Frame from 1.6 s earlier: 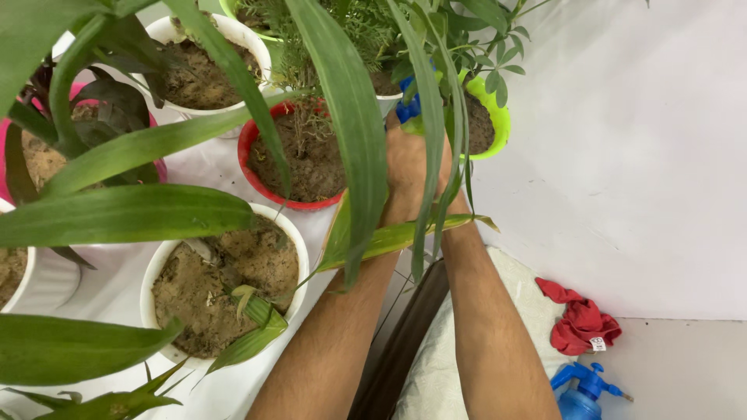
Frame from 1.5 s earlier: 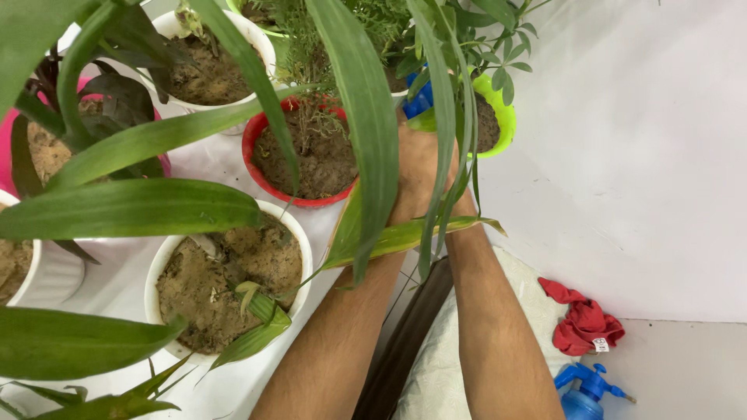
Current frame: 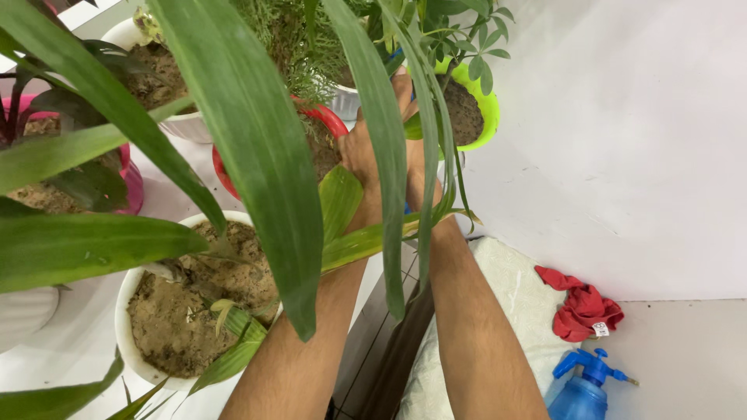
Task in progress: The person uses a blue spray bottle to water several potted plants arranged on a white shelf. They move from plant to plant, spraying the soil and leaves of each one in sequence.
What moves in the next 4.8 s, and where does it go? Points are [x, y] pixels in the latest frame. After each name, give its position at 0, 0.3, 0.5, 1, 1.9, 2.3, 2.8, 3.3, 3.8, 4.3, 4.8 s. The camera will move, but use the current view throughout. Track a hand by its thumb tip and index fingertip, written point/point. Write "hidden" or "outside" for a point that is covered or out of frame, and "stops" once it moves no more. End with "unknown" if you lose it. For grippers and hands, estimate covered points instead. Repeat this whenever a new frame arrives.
blue pump spray bottle: [394, 142] [398, 145] [397, 143] [398, 143] [394, 145] [406, 156] [418, 159] [420, 161] [420, 164] [420, 164] [417, 159]
left hand: [412, 102]/[395, 78] [404, 113]/[388, 96] [383, 146]/[369, 133] [381, 166]/[368, 157] [386, 155]/[372, 150] [395, 107]/[382, 103] [418, 122]/[412, 111] [431, 131]/[428, 120] [434, 138]/[431, 128] [442, 123]/[430, 122] [453, 116]/[435, 120]
right hand: [376, 114]/[395, 94] [385, 114]/[399, 96] [388, 117]/[401, 99] [385, 116]/[396, 102] [383, 108]/[396, 101] [403, 100]/[382, 122] [418, 101]/[387, 127] [437, 104]/[400, 128] [435, 109]/[400, 130] [432, 108]/[398, 130] [437, 104]/[405, 126]

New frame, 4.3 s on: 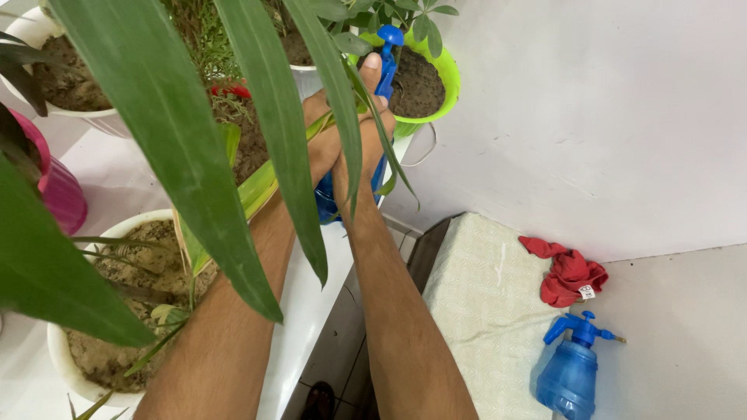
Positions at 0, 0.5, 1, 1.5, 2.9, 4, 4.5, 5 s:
blue pump spray bottle: [363, 138] [360, 132] [359, 129] [356, 136] [276, 210] [280, 211] [280, 212] [284, 204]
left hand: [376, 89]/[368, 90] [387, 79]/[373, 88] [396, 93]/[376, 108] [405, 93]/[379, 114] [354, 198]/[270, 176] [339, 181]/[263, 167] [313, 168]/[277, 180] [305, 173]/[277, 173]
right hand: [367, 74]/[337, 103] [373, 69]/[345, 97] [375, 82]/[356, 106] [365, 100]/[381, 67] [281, 189]/[296, 154] [309, 161]/[295, 156] [276, 184]/[291, 169] [302, 180]/[303, 188]

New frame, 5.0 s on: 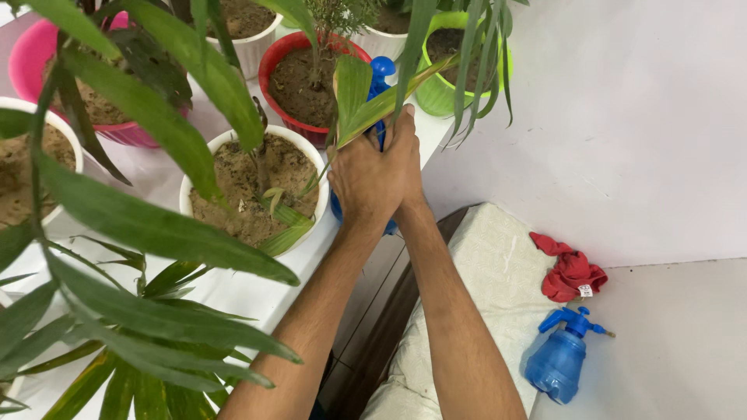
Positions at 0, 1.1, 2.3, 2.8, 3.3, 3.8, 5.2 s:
blue pump spray bottle: [371, 149] [71, 293] [118, 177] [109, 176] [99, 167] [111, 170] [116, 172]
left hand: [412, 116]/[378, 120] [76, 244]/[72, 249] [98, 93]/[104, 100] [99, 107]/[90, 127] [98, 114]/[76, 103] [115, 114]/[89, 104] [125, 92]/[82, 112]
right hand: [381, 137]/[378, 145] [50, 261]/[76, 239] [120, 129]/[125, 113] [97, 151]/[101, 126] [71, 136]/[98, 117] [76, 135]/[112, 138] [118, 124]/[137, 143]

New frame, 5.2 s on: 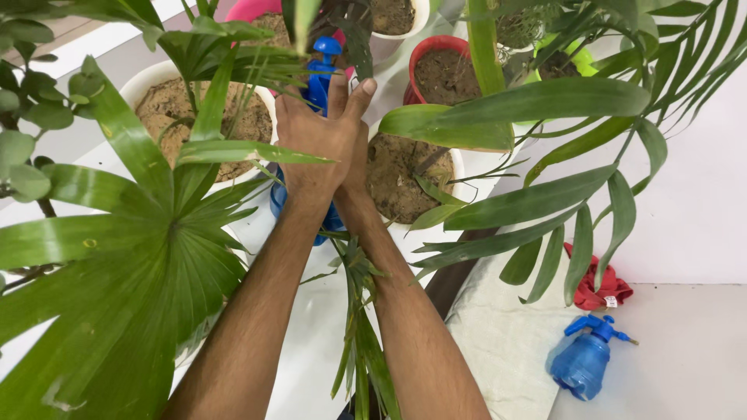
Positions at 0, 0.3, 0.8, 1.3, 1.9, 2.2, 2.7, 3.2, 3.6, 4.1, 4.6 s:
blue pump spray bottle: [314, 146] [314, 142] [310, 139] [315, 128] [322, 128] [319, 124] [319, 123] [315, 127] stops
left hand: [372, 88]/[304, 94] [361, 79]/[297, 86] [344, 83]/[310, 94] [376, 85]/[309, 73] [378, 101]/[346, 76] [367, 86]/[325, 83] [362, 98]/[355, 85] [364, 89]/[320, 76] [360, 97]/[310, 71] [362, 98]/[312, 71] [352, 88]/[310, 68]
right hand: [321, 107]/[318, 123] [313, 119]/[318, 128] [308, 124]/[309, 133] [323, 112]/[336, 86] [317, 108]/[340, 74] [317, 106]/[341, 70] [319, 99]/[339, 73] [323, 93]/[331, 89] [337, 86]/[326, 112] [326, 94]/[331, 100] [328, 99]/[334, 102]

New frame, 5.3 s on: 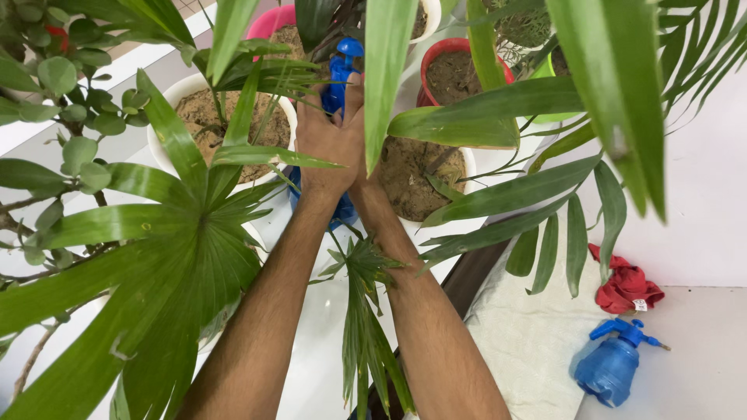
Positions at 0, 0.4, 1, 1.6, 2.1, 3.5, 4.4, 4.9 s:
right hand: [337, 112]/[345, 104] [333, 114]/[344, 99] [329, 119]/[341, 96] [331, 118]/[348, 86] [342, 104]/[342, 94] [343, 112]/[338, 120] [325, 112]/[340, 91] [337, 100]/[344, 90]

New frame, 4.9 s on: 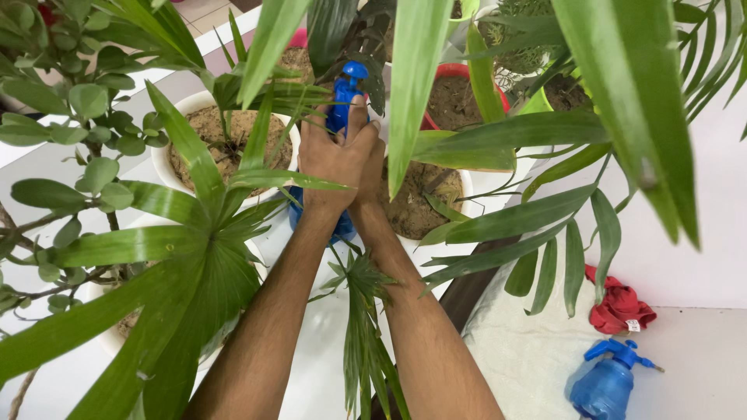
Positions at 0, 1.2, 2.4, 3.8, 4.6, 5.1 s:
blue pump spray bottle: [334, 156] [331, 157] [329, 159] [340, 166] [386, 281] [408, 299]
left hand: [376, 128]/[334, 107] [377, 122]/[327, 103] [375, 126]/[328, 106] [384, 136]/[340, 118] [444, 287]/[395, 242] [464, 297]/[407, 245]
right hand: [342, 120]/[348, 111] [356, 113]/[341, 139] [355, 117]/[337, 144] [360, 125]/[341, 149] [407, 231]/[396, 210] [428, 262]/[396, 267]

